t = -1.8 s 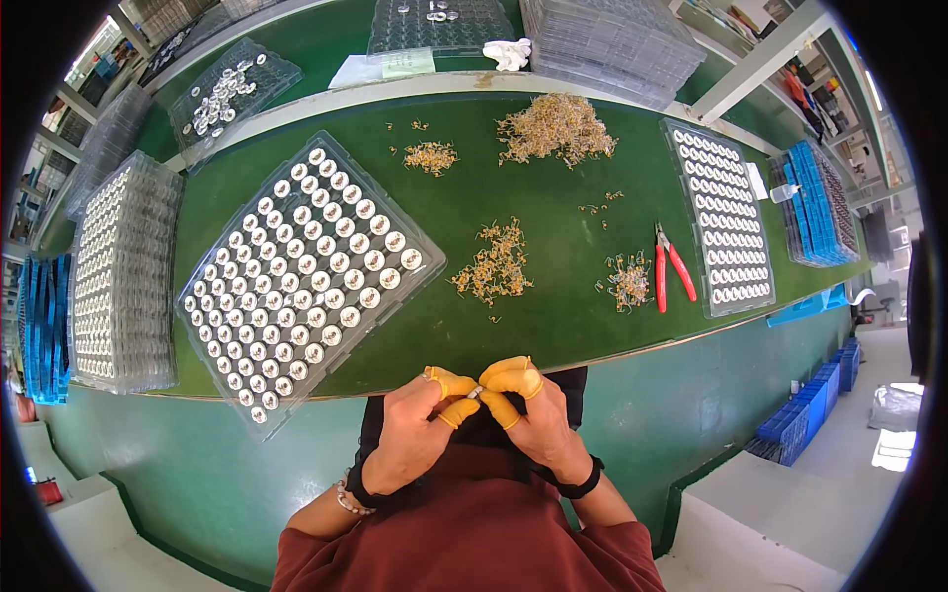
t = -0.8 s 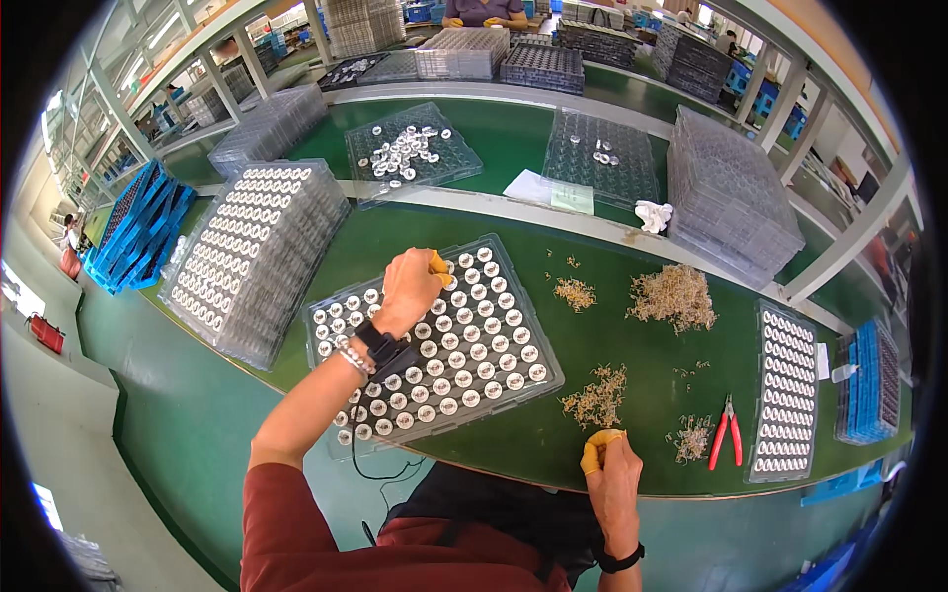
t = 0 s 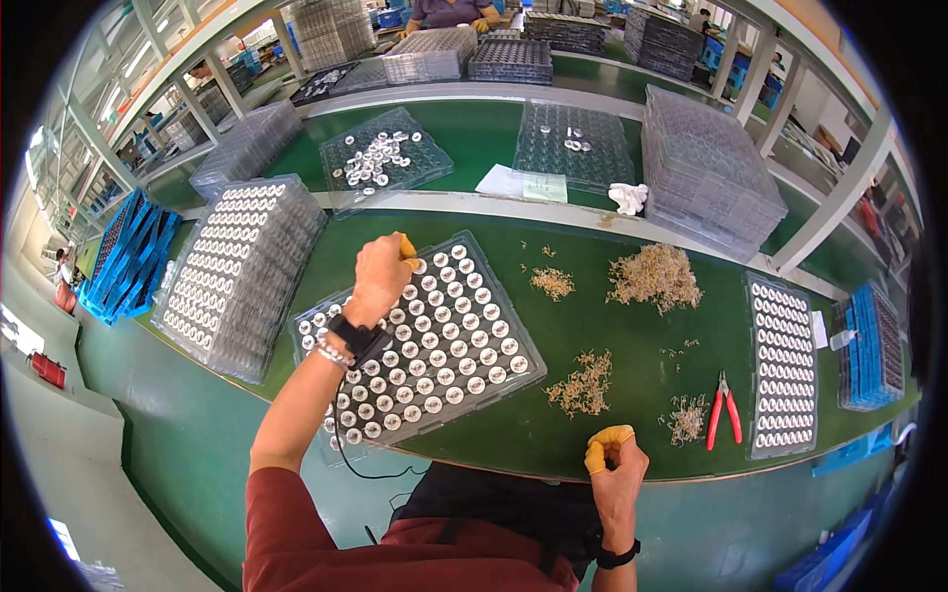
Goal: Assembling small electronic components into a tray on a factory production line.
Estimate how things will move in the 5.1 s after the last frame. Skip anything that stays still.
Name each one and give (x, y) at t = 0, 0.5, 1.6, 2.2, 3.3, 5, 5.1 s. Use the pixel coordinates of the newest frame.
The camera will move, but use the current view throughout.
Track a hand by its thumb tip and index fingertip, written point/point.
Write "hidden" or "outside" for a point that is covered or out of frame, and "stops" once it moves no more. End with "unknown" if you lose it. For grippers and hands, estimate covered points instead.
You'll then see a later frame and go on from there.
round white electronic disc: (419, 266) (521, 445) (532, 461) (521, 444) (533, 462) (436, 343) (403, 301)
left hand: (412, 261)/(408, 253) (512, 448)/(514, 436) (522, 467)/(526, 457) (508, 443)/(519, 435) (522, 464)/(527, 452) (431, 342)/(433, 334) (408, 295)/(407, 289)
right hand: (596, 443)/(600, 441) (541, 455)/(551, 448) (534, 467)/(547, 458) (574, 422)/(582, 410) (589, 442)/(595, 435) (580, 435)/(595, 435) (578, 436)/(594, 438)

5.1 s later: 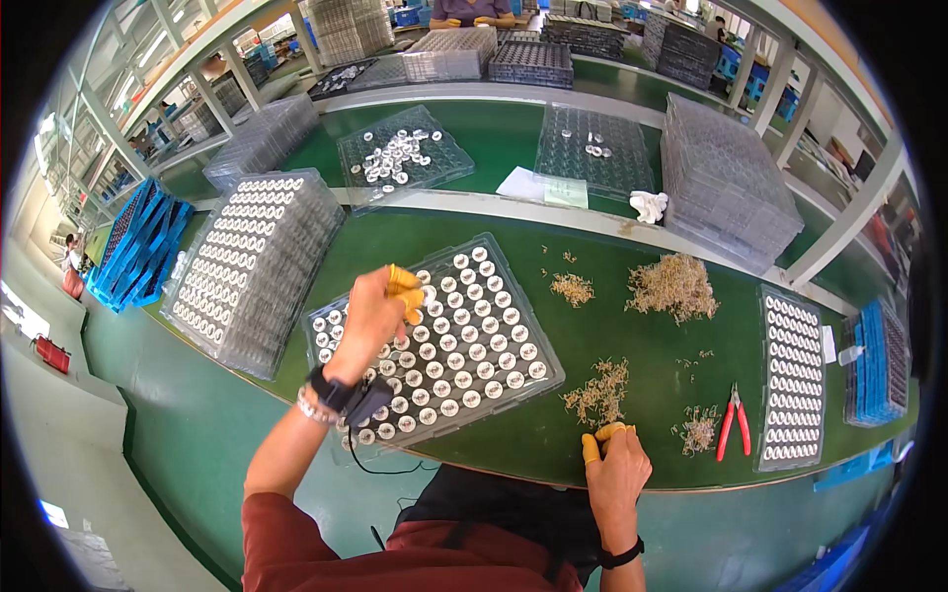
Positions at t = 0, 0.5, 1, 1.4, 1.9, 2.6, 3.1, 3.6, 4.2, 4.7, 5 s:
round white electronic disc: (416, 300) (435, 264) stops
round white electronic disc: (424, 277) (422, 275) (420, 274) (419, 273) (428, 298) (552, 467) (548, 466) (538, 456) (533, 451) (539, 460) (539, 462)
left hand: (420, 294)/(419, 287) (428, 259)/(425, 253) (429, 263)/(420, 256) (409, 272)/(411, 263) (423, 304)/(421, 291) (543, 469)/(547, 459) (539, 469)/(543, 460) (526, 461)/(534, 446) (522, 446)/(539, 439) (532, 456)/(541, 446) (531, 460)/(542, 452)
right hand: (588, 439)/(604, 442) (605, 439)/(612, 437) (601, 443)/(609, 441) (611, 445)/(617, 439) (603, 450)/(610, 444) (558, 466)/(567, 460) (553, 468)/(563, 464) (554, 467)/(570, 453) (609, 449)/(618, 438) (624, 452)/(633, 437) (610, 445)/(621, 435)

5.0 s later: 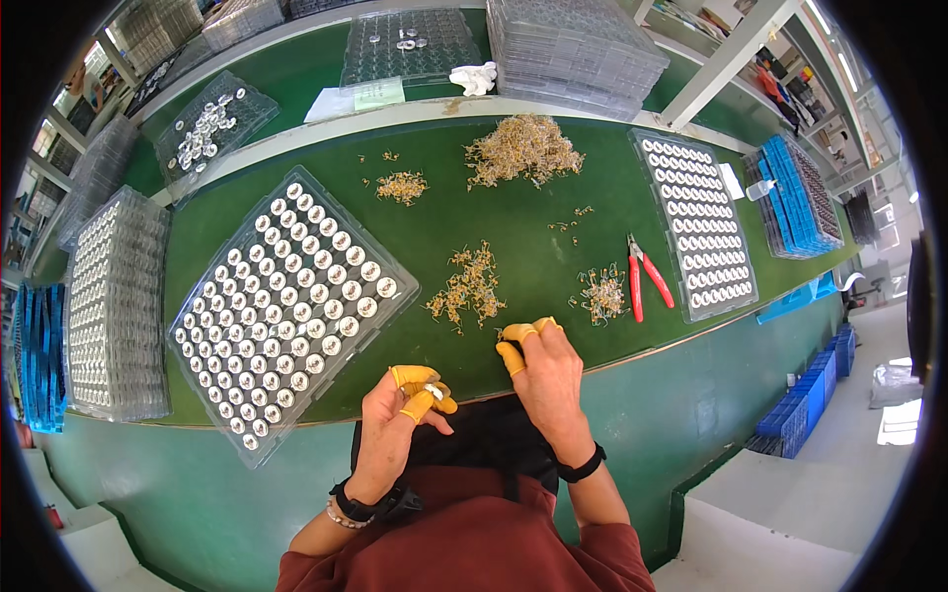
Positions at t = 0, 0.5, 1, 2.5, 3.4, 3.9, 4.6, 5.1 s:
round white electronic disc: (434, 391) (442, 391) (448, 397) (458, 413) (242, 242) stops
round white electronic disc: (256, 252) (256, 252) (256, 252) (256, 252) (256, 252) (257, 252) (241, 262) (443, 399)
left hand: (425, 391)/(434, 377) (436, 396)/(438, 385) (440, 402)/(443, 390) (456, 420)/(453, 406) (247, 238)/(242, 233) (264, 254)/(253, 247) (240, 258)/(231, 254) (433, 397)/(432, 381)
right hand: (509, 344)/(517, 330) (529, 344)/(532, 330) (526, 335)/(531, 324) (468, 412)/(477, 398) (510, 341)/(518, 337) (508, 339)/(518, 331) (488, 335)/(506, 331) (499, 369)/(503, 361)

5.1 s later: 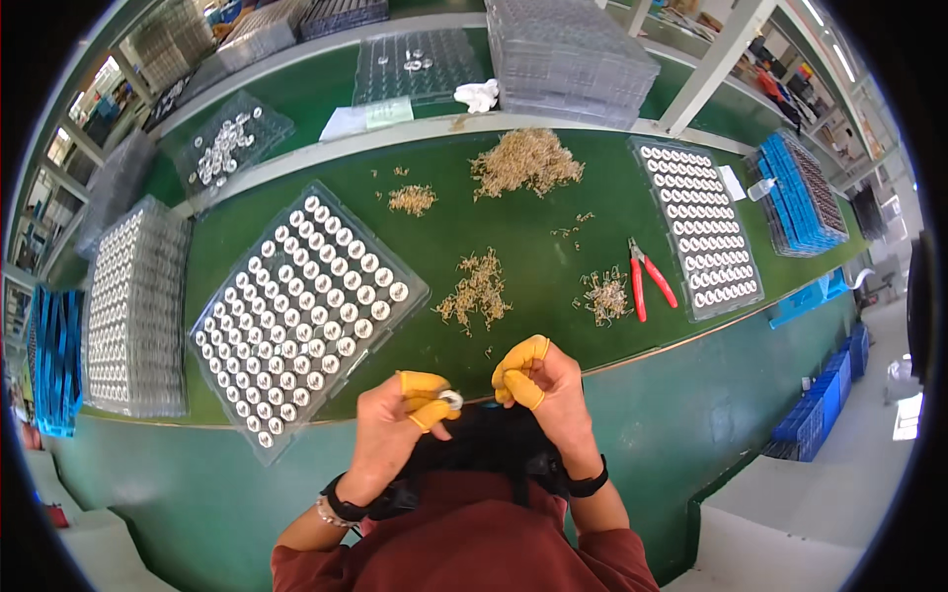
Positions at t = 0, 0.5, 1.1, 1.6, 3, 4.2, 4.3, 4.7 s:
round white electronic disc: (450, 400) (468, 417) (463, 413) (445, 390) (470, 423) (320, 346) (280, 308) (276, 270)
left hand: (442, 401)/(441, 386) (464, 423)/(463, 410) (459, 422)/(460, 408) (435, 394)/(442, 377) (467, 432)/(468, 416) (324, 356)/(323, 336) (287, 318)/(283, 303) (272, 267)/(269, 264)
right hand: (504, 374)/(508, 366) (482, 412)/(487, 402) (472, 416)/(480, 407) (487, 374)/(502, 361) (485, 421)/(489, 413) (483, 391)/(485, 382) (488, 383)/(490, 373) (496, 381)/(499, 371)

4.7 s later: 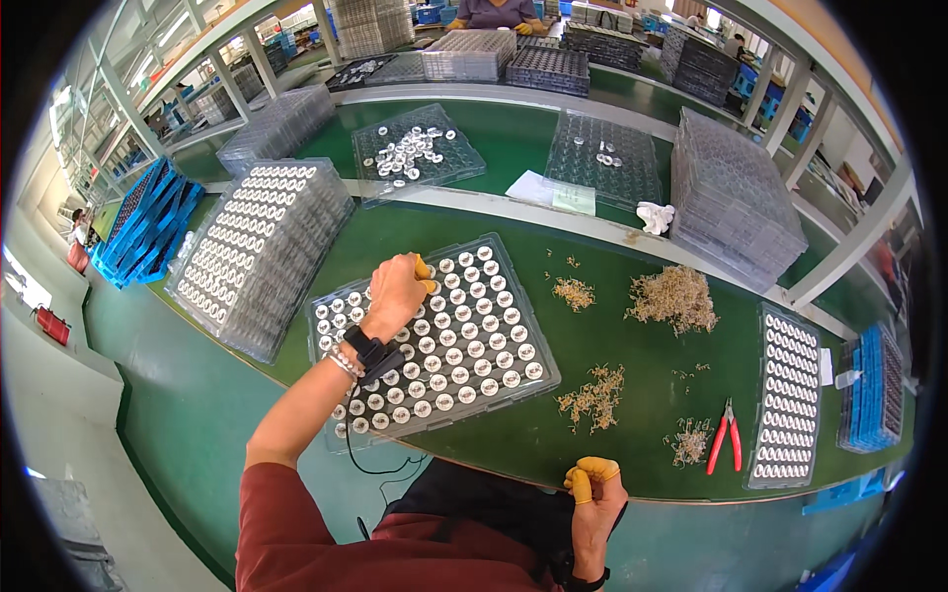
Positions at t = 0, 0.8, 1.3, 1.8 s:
round white electronic disc: (438, 303) (434, 302) (478, 425) (514, 464)
left hand: (423, 280)/(421, 275) (424, 297)/(420, 289) (465, 429)/(473, 411) (507, 465)/(514, 453)
right hand: (575, 471)/(582, 465) (576, 446)/(583, 429) (572, 433)/(583, 418) (587, 458)/(593, 447)

